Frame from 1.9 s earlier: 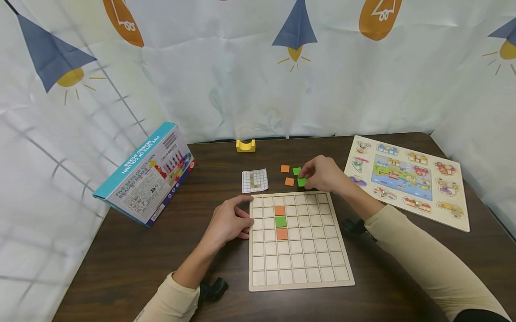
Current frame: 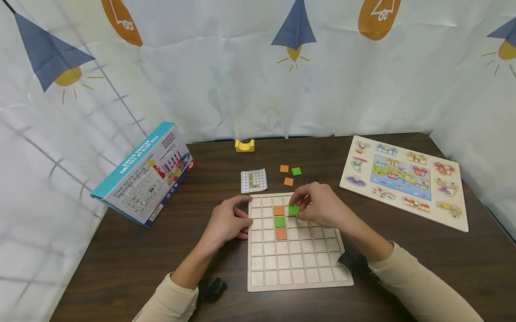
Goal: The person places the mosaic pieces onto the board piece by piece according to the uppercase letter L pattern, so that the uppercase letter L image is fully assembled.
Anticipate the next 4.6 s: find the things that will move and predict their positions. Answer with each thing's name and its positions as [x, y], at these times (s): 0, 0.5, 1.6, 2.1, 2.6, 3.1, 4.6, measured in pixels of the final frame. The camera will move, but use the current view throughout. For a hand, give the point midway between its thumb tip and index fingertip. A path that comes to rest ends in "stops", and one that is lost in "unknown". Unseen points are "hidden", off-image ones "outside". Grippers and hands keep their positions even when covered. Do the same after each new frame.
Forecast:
green square mosaic tile: [293, 210] [291, 214] [285, 233] [282, 242] [282, 245] stops
right hand: [289, 213] [286, 218] [280, 236] [279, 246] [277, 250] [277, 251] [287, 219]

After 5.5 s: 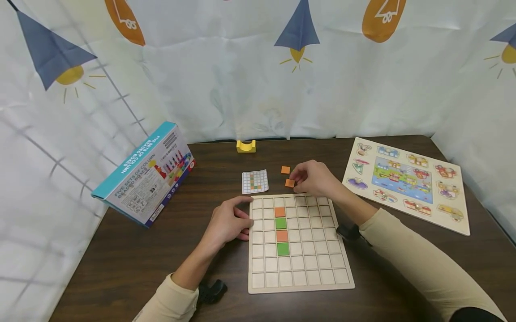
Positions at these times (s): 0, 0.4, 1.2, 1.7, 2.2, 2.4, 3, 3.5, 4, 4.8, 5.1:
orange square mosaic tile: [289, 183] [289, 183] [290, 183] [290, 183] [289, 186] [289, 187] [288, 191] [287, 200] [288, 211] [288, 230] [288, 237]
right hand: [286, 187] [285, 186] [283, 186] [285, 185] [285, 187] [284, 188] [284, 193] [283, 202] [283, 214] [284, 234] [283, 241]

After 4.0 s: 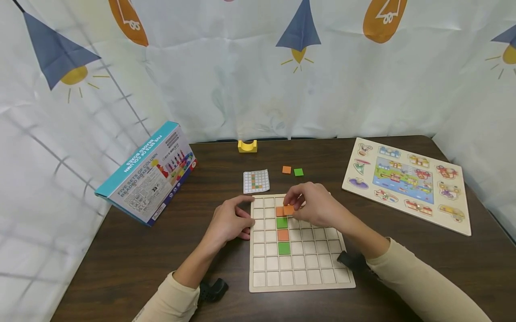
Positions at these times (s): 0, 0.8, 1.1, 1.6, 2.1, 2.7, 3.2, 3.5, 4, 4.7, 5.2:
orange square mosaic tile: [289, 210] [289, 229] [288, 236] [287, 250] [286, 258] [287, 263] [287, 263] [286, 264] [286, 266] [286, 265] [285, 262]
right hand: [284, 213] [285, 233] [284, 240] [284, 254] [284, 262] [285, 265] [285, 265] [284, 265] [285, 270] [286, 266] [285, 264]

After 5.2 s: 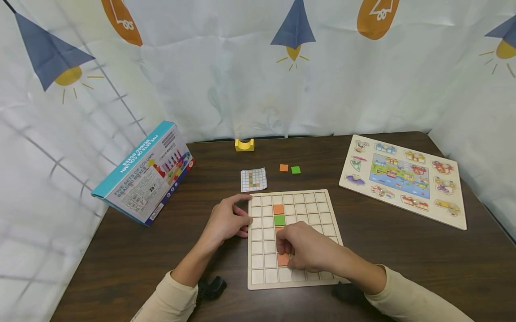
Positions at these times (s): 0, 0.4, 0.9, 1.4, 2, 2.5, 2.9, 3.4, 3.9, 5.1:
green square mosaic tile: [295, 170] [295, 170] [295, 170] [295, 170] [295, 171] [295, 171] [295, 171] [295, 174] [295, 180] [297, 208]
right hand: [282, 261] [281, 257] [290, 225] [292, 181] [290, 171] [289, 172] [289, 172] [290, 176] [290, 181] [291, 211]

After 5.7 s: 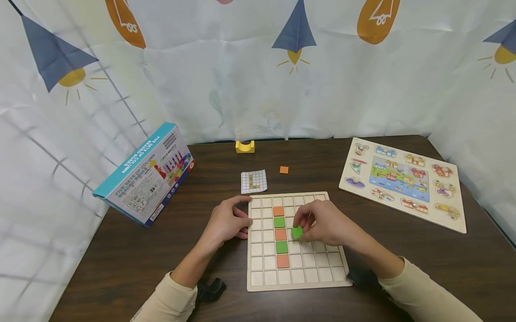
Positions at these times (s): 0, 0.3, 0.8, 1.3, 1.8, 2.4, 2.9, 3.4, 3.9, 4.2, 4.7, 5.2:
green square mosaic tile: [297, 233] [296, 242] [296, 253] [296, 260] stops
right hand: [292, 237] [293, 247] [293, 258] [294, 265] [294, 266] [291, 260] [287, 240] [286, 196] [281, 175] [278, 171] stops

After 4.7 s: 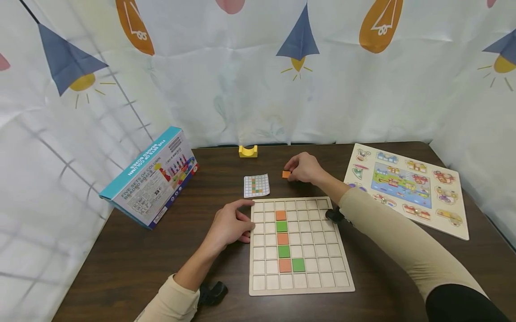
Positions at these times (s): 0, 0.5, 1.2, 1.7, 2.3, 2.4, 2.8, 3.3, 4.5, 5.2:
orange square mosaic tile: [286, 174] [286, 175] [288, 178] [291, 183] [295, 191] [295, 194] [300, 207] [305, 227] [311, 257] hidden
right hand: [280, 176] [279, 176] [281, 178] [285, 184] [290, 193] [291, 196] [295, 210] [300, 230] [308, 263] unknown

